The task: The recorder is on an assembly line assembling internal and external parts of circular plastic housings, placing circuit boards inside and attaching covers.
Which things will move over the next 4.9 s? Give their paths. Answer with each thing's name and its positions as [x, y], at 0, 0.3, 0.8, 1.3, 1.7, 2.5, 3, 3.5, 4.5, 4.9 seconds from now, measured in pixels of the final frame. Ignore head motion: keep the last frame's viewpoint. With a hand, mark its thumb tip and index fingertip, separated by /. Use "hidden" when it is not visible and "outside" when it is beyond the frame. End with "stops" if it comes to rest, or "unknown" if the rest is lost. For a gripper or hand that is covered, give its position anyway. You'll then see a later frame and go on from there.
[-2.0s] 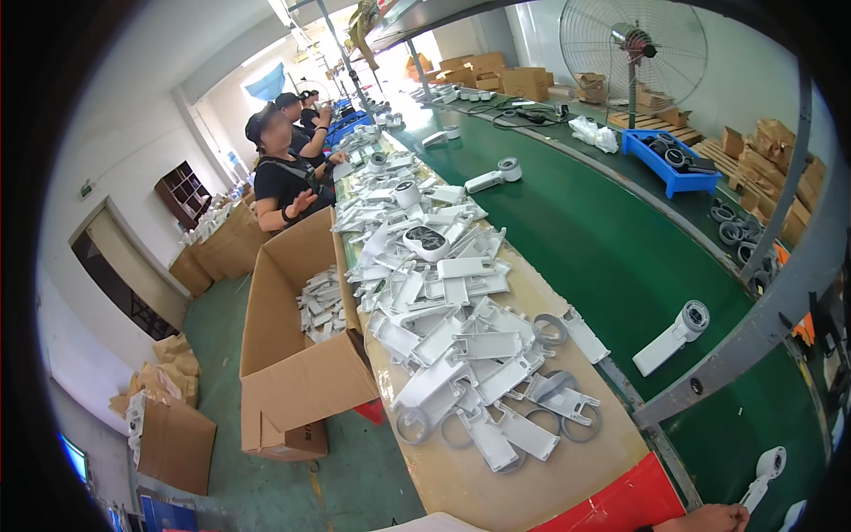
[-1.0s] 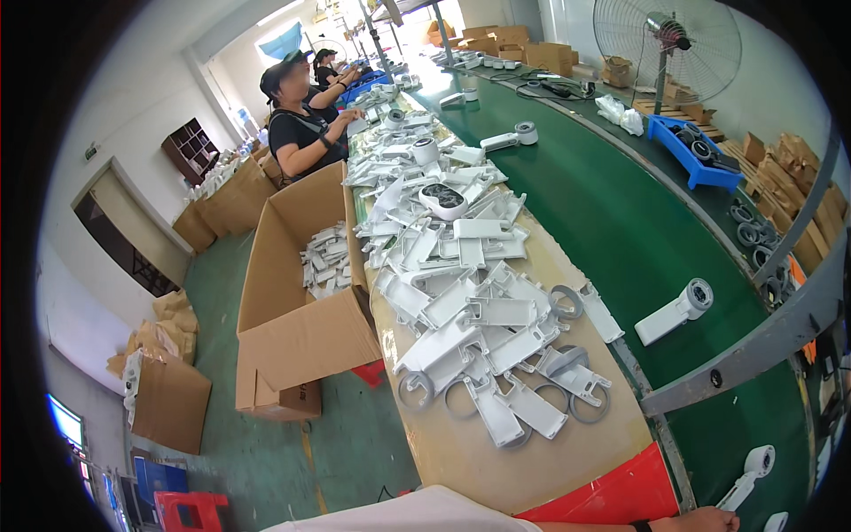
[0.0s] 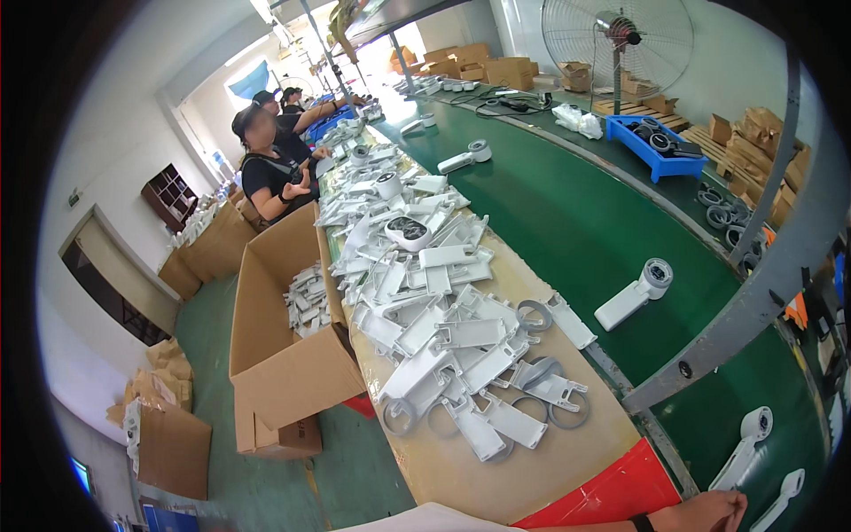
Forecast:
left hand: [724, 529]/[727, 521] outside/[726, 522] [714, 524]/[720, 520] [703, 513]/[709, 514] [716, 481]/[724, 480] [743, 511]/[773, 481] unknown
right hand: [736, 513]/[739, 493] [737, 517]/[740, 496] [732, 516]/[736, 495] [725, 506]/[733, 485] [730, 497]/[737, 484] outside unknown

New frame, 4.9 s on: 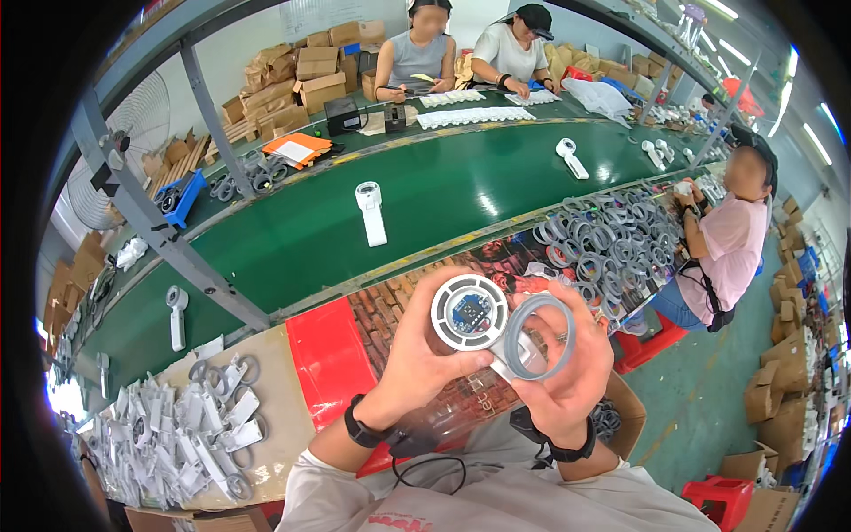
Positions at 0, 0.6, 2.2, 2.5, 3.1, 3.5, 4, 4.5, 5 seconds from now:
white handheld fan housing: [484, 332] [498, 314] [415, 239] [391, 206] stops
white handheld fan housing: [371, 211] [371, 211] [371, 211] [371, 211] [315, 253] [428, 369] [473, 400] [459, 441] [438, 431]
gray plastic ring cover: [540, 336] [531, 302] [398, 221] [383, 187] stops
gray plastic ring cover: hidden hidden hidden hidden hidden hidden [507, 303] [521, 380] [498, 414]
left hand: [497, 361]/[465, 273] [496, 334]/[473, 269] [387, 350]/[368, 302] [308, 508]/[307, 500] [288, 428]/[293, 424] [405, 360]/[372, 322] [469, 399]/[446, 349] [478, 424]/[434, 389] [452, 432]/[396, 374]
right hand: [505, 384]/[563, 323] [501, 353]/[521, 297] [427, 260]/[423, 263] [413, 242]/[418, 216] [327, 283]/[317, 253] [519, 311]/[505, 278] [519, 298]/[508, 284] [513, 413]/[508, 322] [487, 442]/[506, 355]

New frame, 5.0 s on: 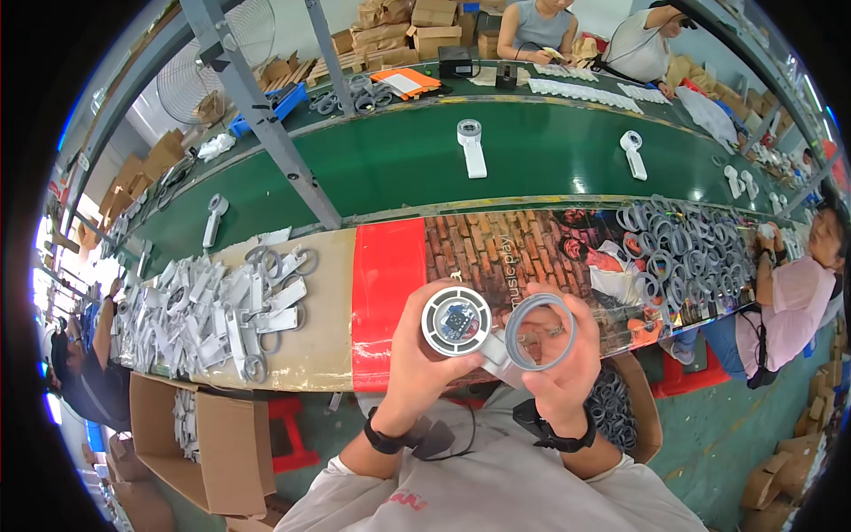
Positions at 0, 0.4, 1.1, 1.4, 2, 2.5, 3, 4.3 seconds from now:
white handheld fan housing: [475, 338] [466, 327] [456, 325] [455, 319] [482, 323] [459, 239] [439, 151] [439, 151]
gray plastic ring cover: [540, 332] [513, 338] [500, 330] [472, 318] [487, 321] [442, 213] [466, 126] hidden
open cardboard box of white parts: [199, 439] [199, 439] [199, 439] [199, 439] [199, 439] [199, 439] [199, 439] [211, 482]
left hand: [486, 357]/[452, 284] [485, 357]/[448, 284] [480, 351]/[433, 286] [481, 331]/[441, 282] [494, 340]/[486, 285] [372, 294]/[353, 254] [288, 457]/[289, 450] [270, 455]/[252, 462]
right hand: [516, 376]/[563, 290] [489, 376]/[531, 296] [480, 372]/[511, 291] [476, 355]/[483, 285] [486, 288]/[462, 273] [490, 259]/[480, 259] [500, 212]/[499, 201] [444, 261]/[430, 224]

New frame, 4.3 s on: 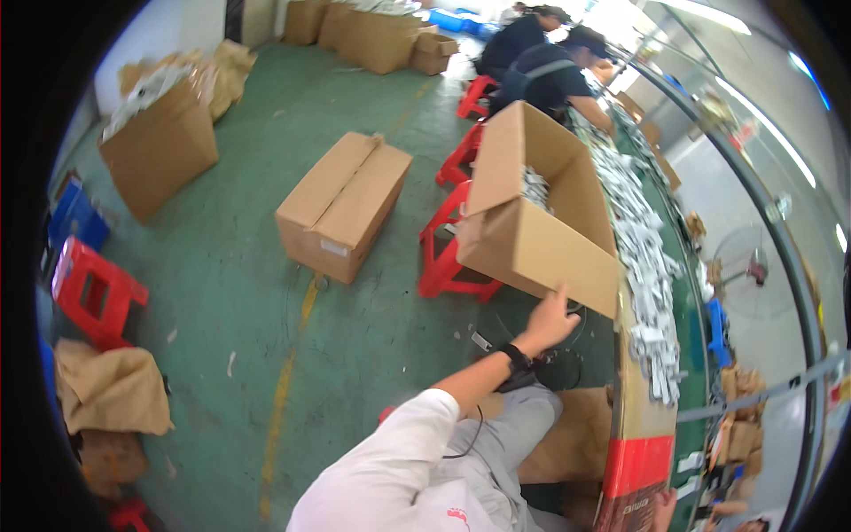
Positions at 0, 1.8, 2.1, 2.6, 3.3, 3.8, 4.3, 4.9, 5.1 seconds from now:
open cardboard box of white parts: [539, 206] [575, 220] [572, 229] [550, 211] [546, 214] [547, 206] [551, 206] [509, 180] [529, 193]
left hand: [574, 318]/[563, 286] [562, 304]/[564, 289] [569, 232]/[569, 214] [538, 185]/[534, 179] [526, 173]/[521, 163] [519, 177]/[515, 166] [532, 191]/[534, 182] [444, 140]/[443, 136] [484, 156]/[488, 151]
right hand: [655, 493]/[669, 483] [610, 489]/[635, 471] [608, 488]/[628, 473] [605, 493]/[614, 481] [606, 496]/[619, 478] [605, 496]/[621, 480] [605, 493]/[620, 477] [595, 507]/[615, 488] [598, 507]/[620, 487]

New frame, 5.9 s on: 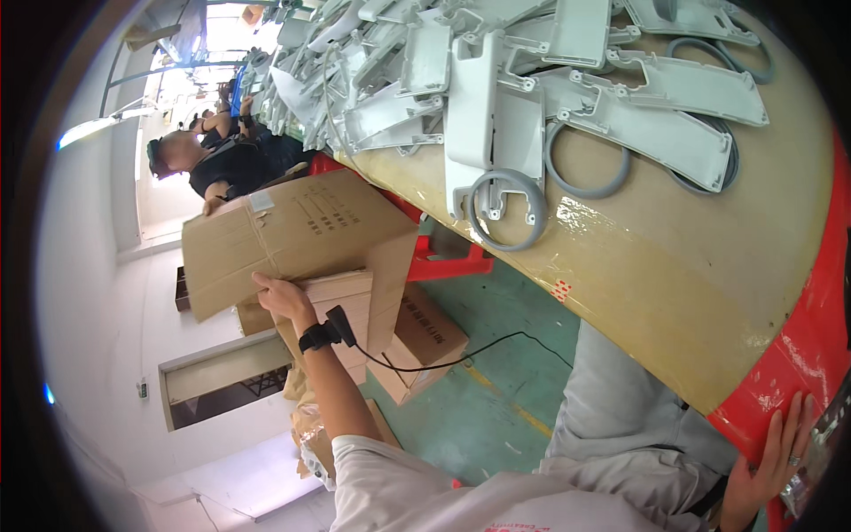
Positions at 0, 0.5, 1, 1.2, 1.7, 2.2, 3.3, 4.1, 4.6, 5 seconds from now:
open cardboard box of white parts: [308, 273] [317, 261] [293, 289] [287, 283] [313, 248] [330, 243] [328, 255] [298, 270] [312, 313] [299, 296]
left hand: [255, 270]/[269, 274] [290, 255]/[309, 267] [306, 295]/[317, 291] [325, 292]/[331, 288] [311, 339]/[321, 329] [281, 306]/[287, 293] [285, 313]/[283, 313] [319, 323]/[316, 323] [332, 257]/[327, 266] [304, 192]/[303, 185]
right hand: [767, 431]/[784, 405] [759, 434]/[777, 412] [324, 297]/[326, 257] [294, 271]/[309, 225] [335, 261]/[316, 234] [346, 322]/[319, 301] [353, 327]/[318, 305] [346, 330]/[327, 284] [359, 338]/[336, 297] [368, 311]/[345, 266]

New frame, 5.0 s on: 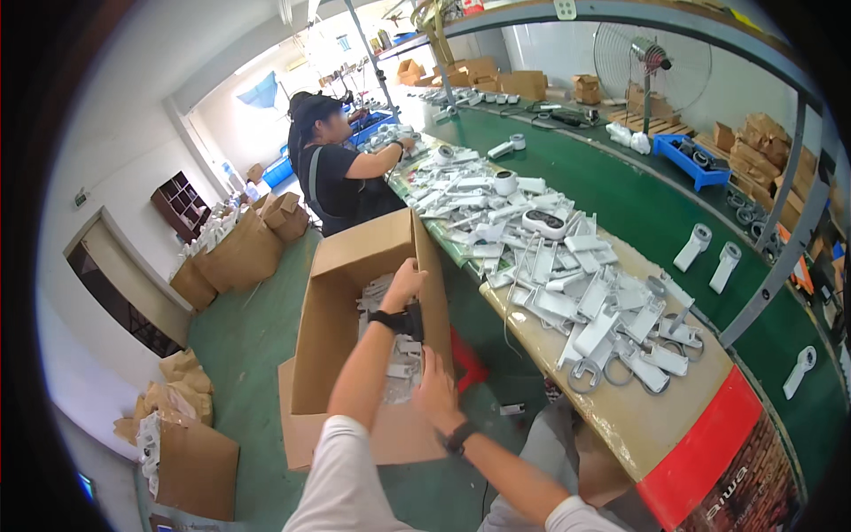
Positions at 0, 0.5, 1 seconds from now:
open cardboard box of white parts: [372, 332] [383, 345] [389, 340]
left hand: [428, 275]/[423, 268] [296, 282]/[314, 285] [370, 420]/[361, 393]

